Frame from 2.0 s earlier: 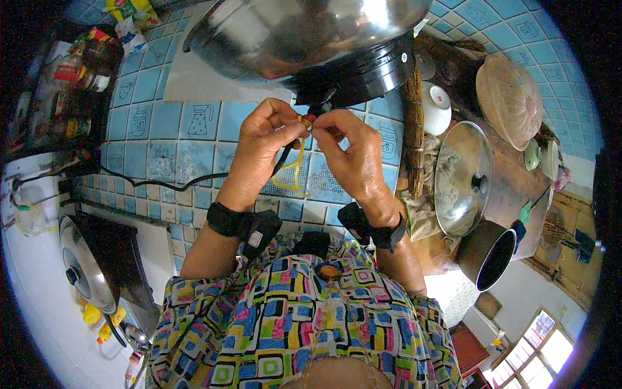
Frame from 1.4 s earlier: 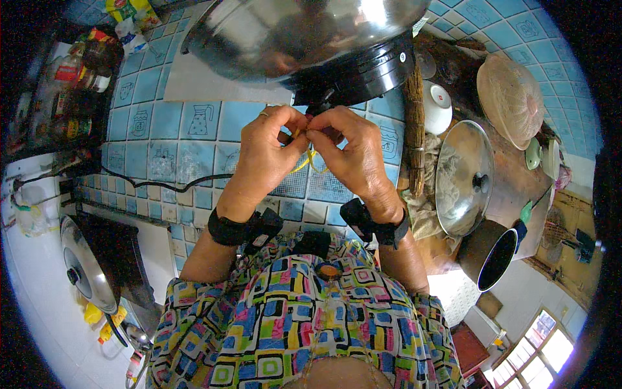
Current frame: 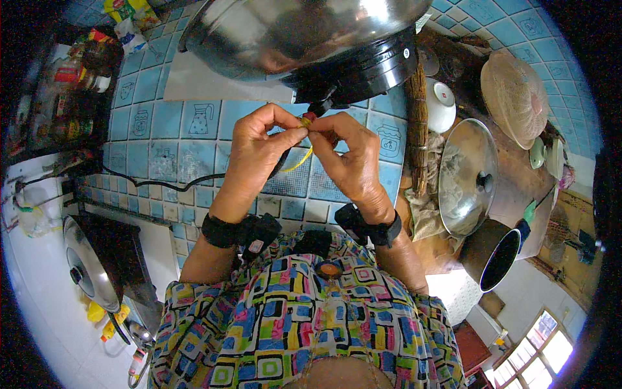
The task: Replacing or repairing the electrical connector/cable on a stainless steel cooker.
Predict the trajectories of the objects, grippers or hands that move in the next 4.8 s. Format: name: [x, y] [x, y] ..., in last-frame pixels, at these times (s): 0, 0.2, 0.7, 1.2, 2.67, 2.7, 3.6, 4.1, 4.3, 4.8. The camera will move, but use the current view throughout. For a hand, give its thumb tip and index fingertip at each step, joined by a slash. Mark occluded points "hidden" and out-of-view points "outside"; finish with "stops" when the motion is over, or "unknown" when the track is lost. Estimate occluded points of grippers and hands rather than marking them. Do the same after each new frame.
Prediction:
yellow tape strip: [307, 156] [307, 157] [310, 156] [299, 178] [303, 169] [303, 169] [298, 174] stops

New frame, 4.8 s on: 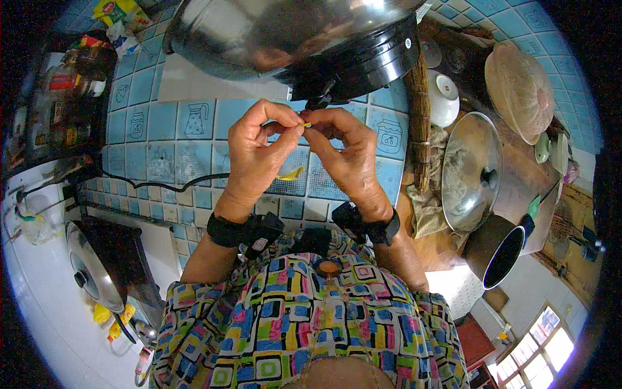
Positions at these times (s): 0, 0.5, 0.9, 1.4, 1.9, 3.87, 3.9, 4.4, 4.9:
yellow tape strip: [291, 176] [290, 174] [308, 123] [337, 128] [337, 105] [316, 131] [315, 131] [373, 126] [340, 133]
left hand: [302, 128]/[293, 124] [302, 122]/[295, 115] [306, 119]/[296, 113] [306, 121]/[301, 115] [312, 130]/[315, 117] [321, 137]/[324, 128] [323, 138]/[324, 127] [314, 130]/[314, 121] [312, 131]/[315, 120]
right hand: [309, 132]/[310, 120] [298, 140]/[313, 127] [281, 176]/[293, 161] [344, 145]/[328, 154] [355, 109]/[338, 129] [342, 124]/[338, 170] [340, 122]/[339, 170] [392, 116]/[374, 108] [337, 144]/[334, 131]

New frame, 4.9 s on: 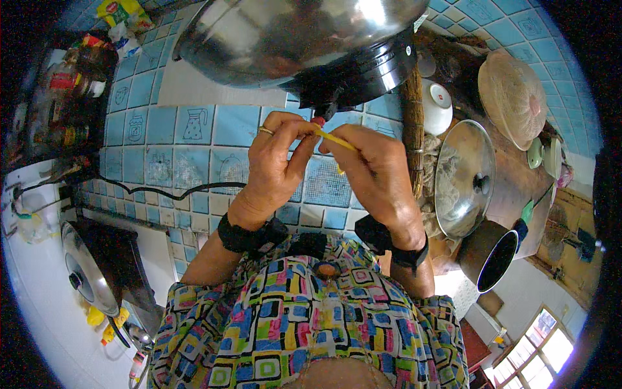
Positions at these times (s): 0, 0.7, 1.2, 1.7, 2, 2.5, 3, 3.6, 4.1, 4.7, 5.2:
yellow tape strip: [337, 140] [324, 120] [299, 120] [317, 96] [320, 96] [324, 97] [364, 121] [365, 109] [379, 92] [376, 75] [377, 76]
left hand: [310, 138]/[313, 128] [312, 142]/[305, 136] [309, 138]/[305, 131] [301, 126]/[304, 136] [300, 123]/[309, 133] [299, 124]/[314, 127] [307, 124]/[316, 132] [317, 133]/[321, 148] [321, 130]/[324, 146] [320, 132]/[324, 144] [326, 137]/[326, 143]
right hand: [334, 151]/[331, 138] [314, 110]/[312, 135] [297, 114]/[296, 116] [351, 136]/[340, 146] [325, 127]/[314, 129] [311, 135]/[300, 129] [320, 153]/[322, 157] [360, 133]/[351, 162] [358, 136]/[349, 161] [354, 137]/[348, 166] [351, 141]/[347, 169]

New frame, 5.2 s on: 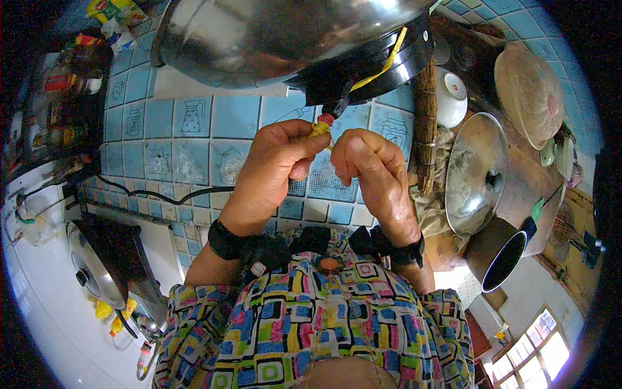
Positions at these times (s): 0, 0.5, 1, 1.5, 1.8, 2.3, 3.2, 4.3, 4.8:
yellow tape strip: [386, 66] [383, 66] [388, 59] [300, 120] [373, 45] [310, 82] [327, 90] [349, 176] [289, 104]
black power cord with plug: [205, 191] [204, 181] [203, 177] [202, 183] [202, 188] [202, 194] [204, 194] [206, 180] [204, 179]
left hand: [328, 135]/[327, 140] [324, 140]/[320, 134] [318, 137]/[316, 129] [308, 127]/[311, 132] [301, 122]/[310, 131] [304, 121]/[315, 128] [303, 127]/[316, 129] [325, 137]/[317, 129] [309, 129]/[304, 128]
right hand: [355, 141]/[351, 171] [359, 130]/[346, 159] [292, 112]/[301, 114] [313, 129]/[313, 135] [440, 174]/[338, 79] [340, 130]/[328, 132] [319, 134]/[314, 129] [350, 129]/[343, 139] [307, 106]/[295, 111]

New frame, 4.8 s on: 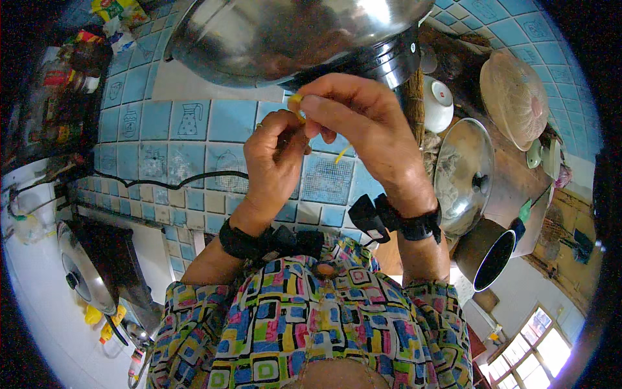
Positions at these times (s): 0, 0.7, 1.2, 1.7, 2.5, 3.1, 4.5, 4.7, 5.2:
yellow tape strip: [295, 102] [312, 103] [304, 130] [286, 153] [279, 152] [326, 140] [345, 114] [308, 105] [279, 95]
left hand: [307, 130]/[303, 129] [299, 117]/[307, 128] [297, 117]/[308, 120] [301, 122]/[307, 128] [283, 113]/[301, 126] [310, 138]/[300, 129] [316, 138]/[308, 129] [312, 134]/[306, 124] [308, 125]/[306, 114]
right hand: [312, 104]/[300, 109] [329, 123]/[321, 119] [320, 132]/[318, 119] [321, 137]/[317, 127] [317, 143]/[323, 139] [343, 150]/[351, 148] [372, 104]/[364, 120] [317, 86]/[307, 105] [292, 99]/[286, 114]

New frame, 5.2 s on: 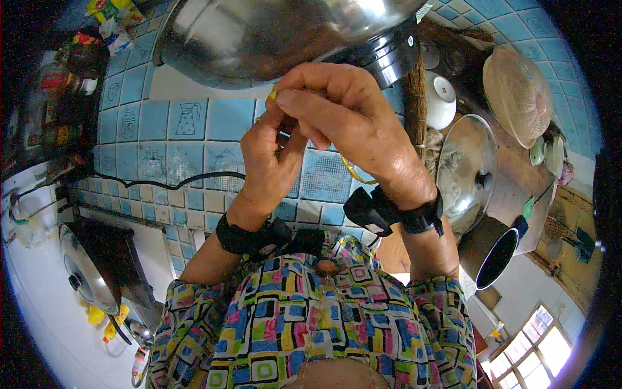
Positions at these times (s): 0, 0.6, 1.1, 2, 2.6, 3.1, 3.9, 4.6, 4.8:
yellow tape strip: [273, 95] [274, 135] [235, 117] [298, 138] [338, 135] [362, 131] [360, 137] [361, 139] [341, 136]
black power cord with plug: [204, 175] [203, 181] [201, 186] [200, 183] [206, 182] [218, 173] [230, 163] stops
left hand: [306, 124]/[304, 113] [290, 114]/[299, 120] [288, 114]/[305, 123] [299, 117]/[308, 129] [295, 116]/[310, 133] [321, 121]/[320, 146] [321, 128]/[323, 141] [324, 131]/[328, 142] [324, 127]/[331, 140]
right hand: [287, 99]/[282, 115] [337, 136]/[324, 145] [316, 130]/[309, 121] [312, 133]/[313, 130] [355, 142]/[349, 151] [382, 111]/[367, 139] [364, 114]/[360, 144] [364, 118]/[358, 146] [373, 123]/[367, 152]

